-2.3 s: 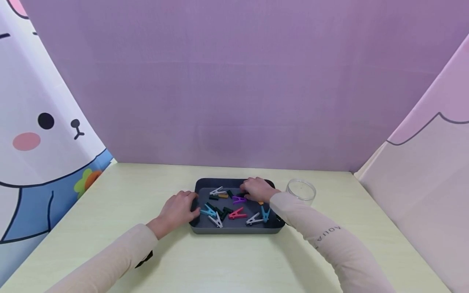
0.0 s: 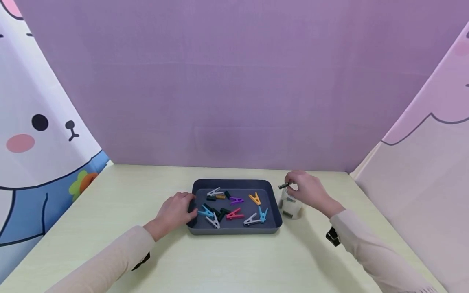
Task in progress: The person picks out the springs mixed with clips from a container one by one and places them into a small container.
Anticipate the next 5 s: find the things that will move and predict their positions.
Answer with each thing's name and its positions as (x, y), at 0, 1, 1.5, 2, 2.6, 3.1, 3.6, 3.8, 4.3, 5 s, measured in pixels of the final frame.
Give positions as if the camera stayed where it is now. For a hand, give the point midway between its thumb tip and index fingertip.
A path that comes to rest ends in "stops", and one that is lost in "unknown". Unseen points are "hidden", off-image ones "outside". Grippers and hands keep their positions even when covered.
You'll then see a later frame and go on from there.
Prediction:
small black spring: (284, 186) (297, 190) hidden hidden hidden hidden hidden hidden hidden hidden
right hand: (286, 187) (300, 191) (298, 190) (298, 189) (284, 183) (264, 186) (247, 191) (240, 191) (231, 190) (227, 193)

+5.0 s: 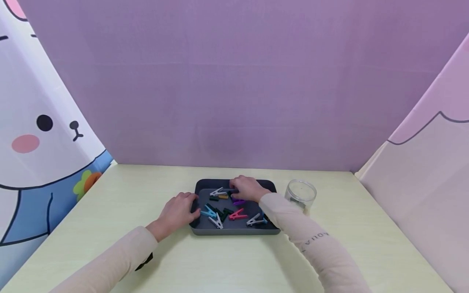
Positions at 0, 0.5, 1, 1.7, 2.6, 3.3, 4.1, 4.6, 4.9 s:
small black spring: (230, 195) (230, 194) (229, 194) (229, 194) (234, 186) (256, 182) (284, 180) (295, 182) (297, 187)
right hand: (230, 193) (227, 195) (226, 195) (227, 193) (232, 188) (255, 184) (284, 183) (296, 184) (298, 189)

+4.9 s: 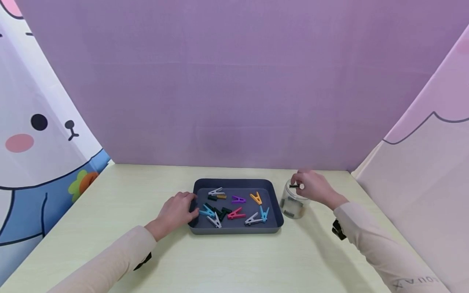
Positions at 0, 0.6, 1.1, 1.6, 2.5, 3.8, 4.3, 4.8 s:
right hand: (295, 188) (294, 191) (293, 190) (290, 185) (260, 192) (225, 209) stops

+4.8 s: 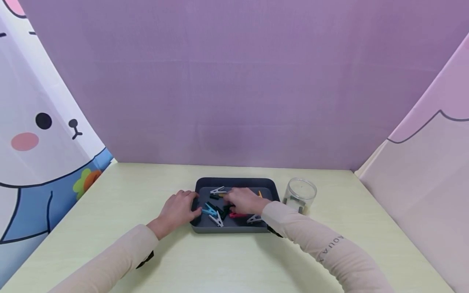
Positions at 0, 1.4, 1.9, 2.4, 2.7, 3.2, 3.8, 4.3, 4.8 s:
small dark green spring: (228, 208) (249, 193) (268, 186) (284, 182) (292, 182) (300, 189) (298, 191) hidden hidden
right hand: (226, 209) (247, 195) (266, 188) (283, 184) (292, 185) (298, 190) (297, 191) (296, 191) (296, 187)

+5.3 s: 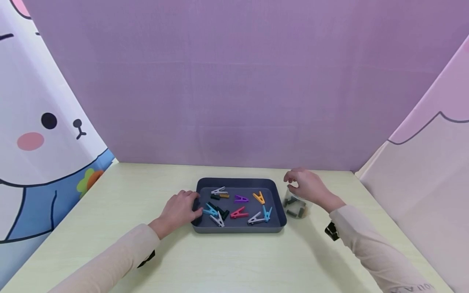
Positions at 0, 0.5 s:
right hand: (286, 185) (273, 193)

